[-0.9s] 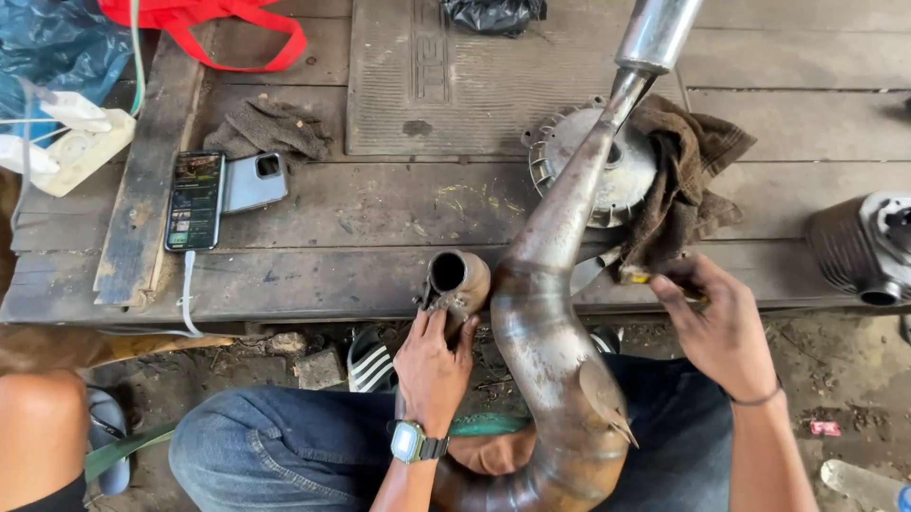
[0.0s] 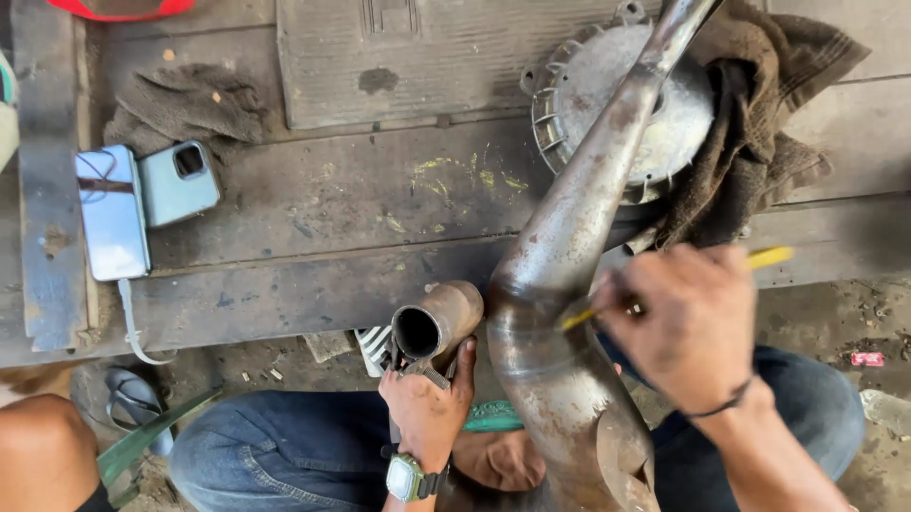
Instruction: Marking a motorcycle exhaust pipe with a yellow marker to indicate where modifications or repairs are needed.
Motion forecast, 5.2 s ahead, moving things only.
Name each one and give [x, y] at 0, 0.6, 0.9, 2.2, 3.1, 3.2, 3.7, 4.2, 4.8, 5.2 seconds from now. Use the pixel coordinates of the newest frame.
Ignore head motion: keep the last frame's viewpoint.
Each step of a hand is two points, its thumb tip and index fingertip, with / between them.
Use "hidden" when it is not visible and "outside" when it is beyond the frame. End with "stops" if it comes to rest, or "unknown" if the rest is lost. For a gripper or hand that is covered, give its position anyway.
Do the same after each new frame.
yellow marker: [675, 290] [637, 312] [653, 295] [658, 254] [694, 187] [646, 228] [756, 163] [705, 197] [675, 211] [686, 222]
curved metal motorcycle exhaust pipe: [538, 302] [528, 292] [518, 292] [509, 289] stops
left hand: [473, 343]/[438, 349] [465, 337]/[428, 317] [462, 335]/[427, 324] [465, 341]/[425, 318] [460, 339]/[427, 323] [460, 341]/[429, 329] [462, 339]/[429, 326] stops
right hand: [599, 274]/[629, 298] [585, 294]/[619, 322] [597, 301]/[621, 315] [619, 247]/[633, 280] [640, 184]/[654, 225] [587, 255]/[609, 263] [707, 155]/[734, 175] [651, 208]/[666, 218] [641, 251]/[624, 243] [633, 260]/[634, 262]

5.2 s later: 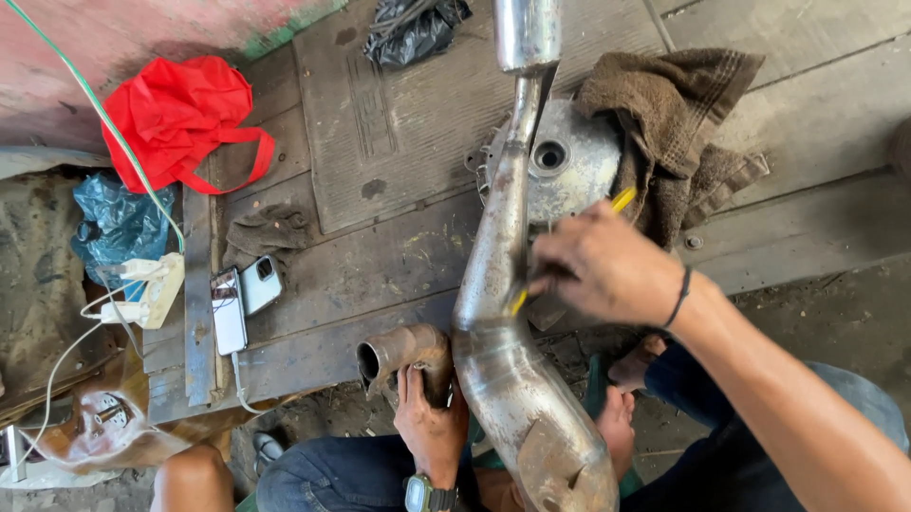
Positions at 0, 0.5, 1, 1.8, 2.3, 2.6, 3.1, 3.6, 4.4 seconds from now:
yellow marker: [574, 250] [575, 253] [578, 251] [577, 249] [586, 231] [580, 214] [578, 224] [554, 274] [564, 256]
right hand: [536, 289]/[539, 290] [536, 295]/[539, 294] [549, 283]/[555, 296] [523, 283]/[537, 281] [524, 257]/[556, 246] [534, 246]/[552, 229] [512, 246]/[544, 240] [492, 298]/[512, 292] [506, 269]/[519, 268]

